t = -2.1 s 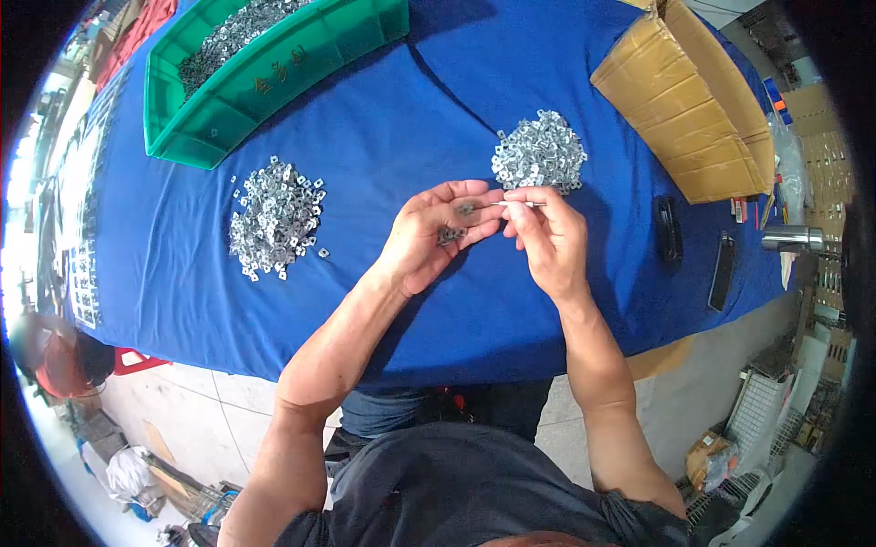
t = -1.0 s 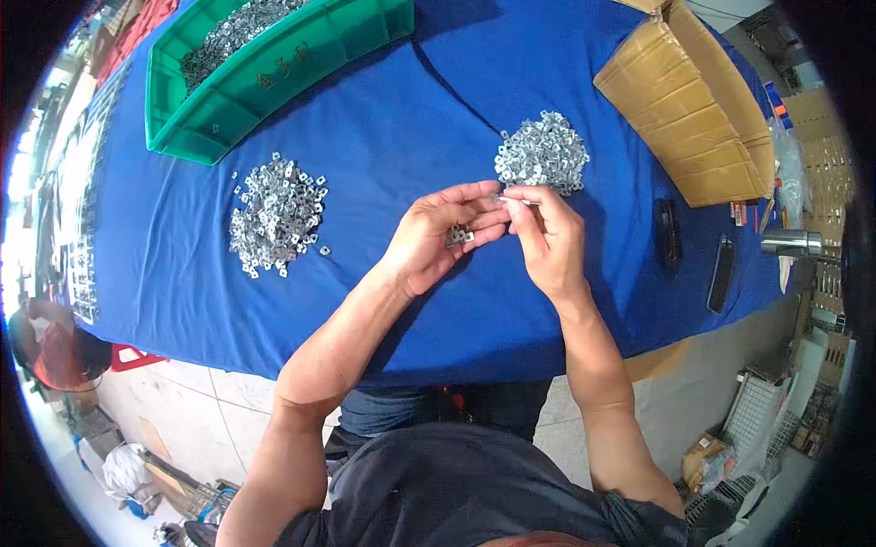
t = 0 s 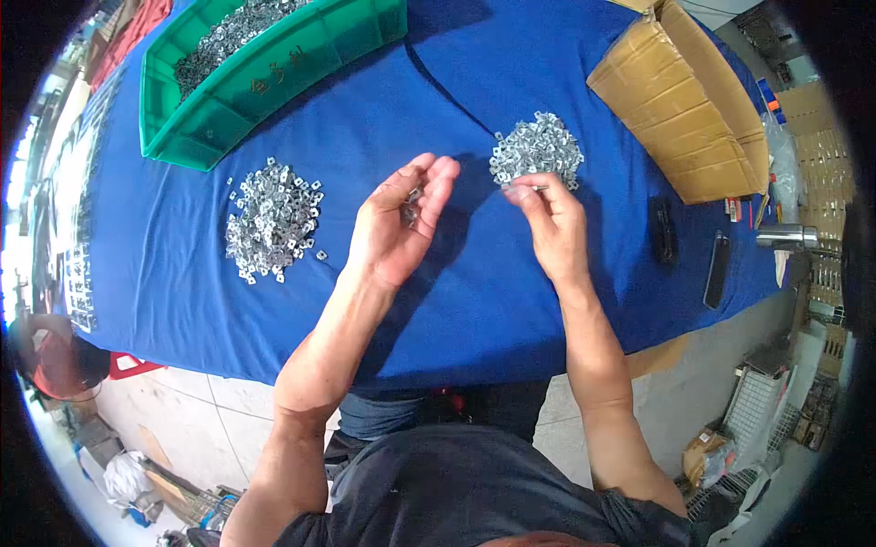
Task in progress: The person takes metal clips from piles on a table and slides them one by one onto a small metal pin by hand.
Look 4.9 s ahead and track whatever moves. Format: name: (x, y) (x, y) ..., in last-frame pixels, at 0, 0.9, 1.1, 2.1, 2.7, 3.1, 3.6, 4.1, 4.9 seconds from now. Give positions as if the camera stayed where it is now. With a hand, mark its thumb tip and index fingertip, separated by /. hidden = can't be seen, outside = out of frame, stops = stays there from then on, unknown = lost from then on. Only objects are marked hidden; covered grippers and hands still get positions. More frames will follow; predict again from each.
small metal pin: (526, 187) (504, 221) (503, 222) (518, 214) (501, 222) (544, 199) (536, 195) (514, 217) (505, 220)
handful of square metal clips: (411, 208) (444, 227) (445, 227) (450, 233) (448, 237) (450, 234) (441, 237) (456, 232) (461, 233)
left hand: (409, 169)/(428, 162) (452, 199)/(476, 197) (450, 201)/(474, 199) (462, 214)/(484, 202) (461, 218)/(485, 205) (462, 225)/(486, 205) (456, 208)/(470, 196) (466, 213)/(485, 200) (463, 212)/(486, 202)
right hand: (522, 189)/(514, 186) (501, 223)/(495, 212) (501, 227)/(498, 219) (515, 217)/(510, 211) (504, 224)/(502, 219) (539, 200)/(536, 195) (533, 197)/(523, 189) (515, 221)/(509, 214) (502, 228)/(496, 218)

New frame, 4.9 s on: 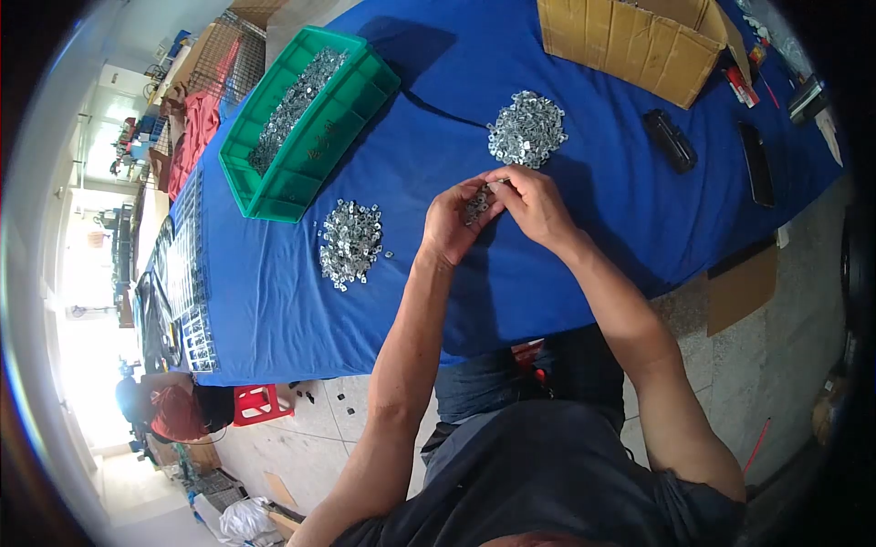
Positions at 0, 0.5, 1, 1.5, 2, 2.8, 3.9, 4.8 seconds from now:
small metal pin: (498, 181) (507, 171) (515, 163) (497, 181) (523, 158) (495, 161) (495, 186) (497, 182)
handful of square metal clips: (478, 205) (475, 207) (473, 206) (477, 208) (476, 207) (446, 206) hidden (476, 216)
left hand: (470, 188)/(490, 177) (472, 187)/(491, 176) (468, 187)/(482, 177) (469, 179)/(485, 182) (472, 179)/(488, 178) (436, 203)/(450, 181) unknown
right hand: (498, 187)/(492, 182) (507, 175)/(502, 171) (515, 162)/(511, 163) (499, 185)/(495, 181) (518, 163)/(516, 161) (500, 158)/(491, 158) (495, 189)/(491, 187) (498, 184)/(493, 184)

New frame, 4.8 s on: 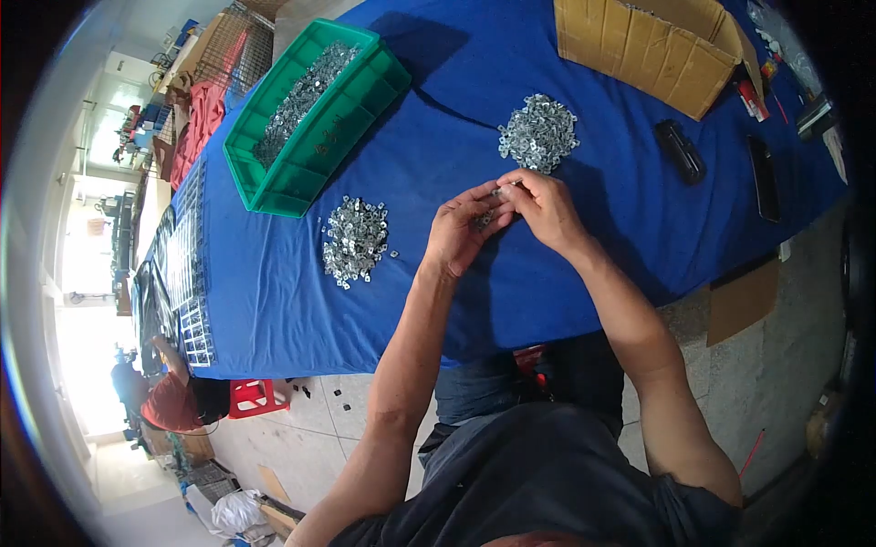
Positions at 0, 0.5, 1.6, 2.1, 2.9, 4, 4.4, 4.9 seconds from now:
small metal pin: (508, 186) (530, 168) (507, 188) (507, 187) (509, 186) (549, 157) (529, 167) (507, 191)
left hand: (485, 204)/(499, 185) (478, 200)/(491, 186) (481, 196)/(497, 190) (482, 196)/(498, 189) (482, 198)/(496, 190) (466, 190)/(481, 177) (473, 188)/(490, 186) (482, 189)/(500, 196)
right hand: (509, 188)/(504, 187) (530, 164)/(525, 166) (508, 190)/(504, 188) (508, 190)/(504, 186) (510, 189)/(505, 186) (546, 158)/(543, 158) (530, 166)/(525, 166) (505, 194)/(504, 193)

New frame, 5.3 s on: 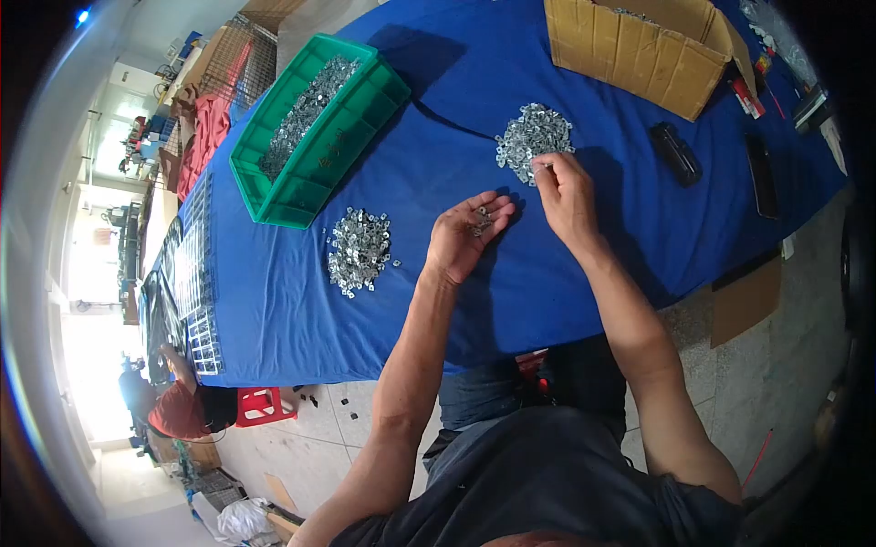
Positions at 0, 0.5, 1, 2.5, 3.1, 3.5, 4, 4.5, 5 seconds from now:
small metal pin: (542, 167) (501, 203) (504, 200) (542, 167) (506, 197) (502, 202) (501, 200) (521, 179) (526, 171)
handful of square metal clips: (480, 222) (486, 221) (489, 219) (486, 224) (487, 221) (489, 221) (491, 220) (493, 219) (458, 208)
left hand: (478, 207)/(495, 195) (483, 216)/(496, 196) (486, 209)/(499, 197) (483, 207)/(493, 201) (484, 210)/(498, 195) (484, 217)/(499, 195) (487, 218)/(499, 193) (489, 217)/(496, 191) (450, 197)/(453, 178)
right hand: (540, 166)/(538, 165) (499, 205)/(496, 204) (502, 202)/(501, 199) (540, 168)/(538, 166) (507, 197)/(503, 194) (502, 203)/(497, 200) (502, 203)/(497, 197) (522, 178)/(519, 174) (522, 172)/(516, 173)

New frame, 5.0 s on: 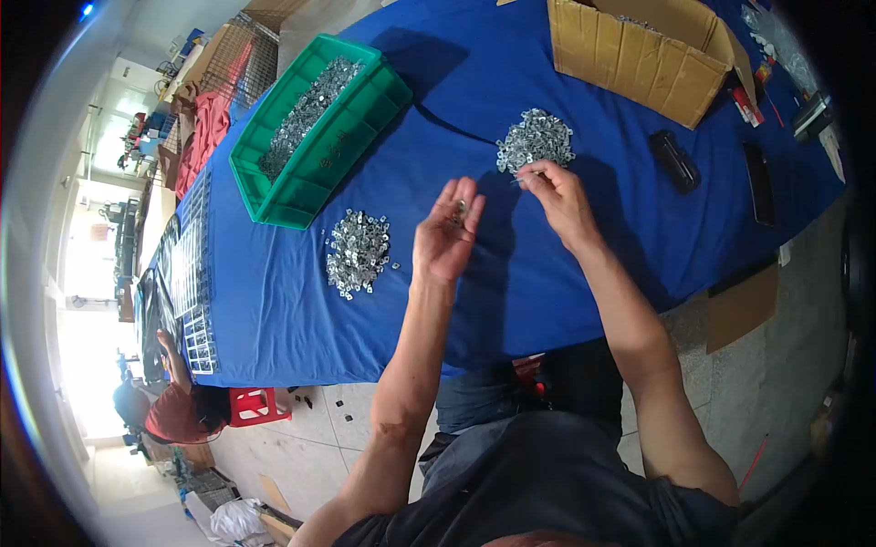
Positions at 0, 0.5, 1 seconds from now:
small metal pin: (527, 176) (518, 186) (504, 202)
handful of square metal clips: (458, 212) (468, 217) (481, 224)
left hand: (451, 201)/(453, 182) (461, 210)/(471, 193) (472, 208)/(484, 202)
right hand: (522, 177)/(517, 178) (520, 184)/(513, 184) (504, 206)/(499, 206)

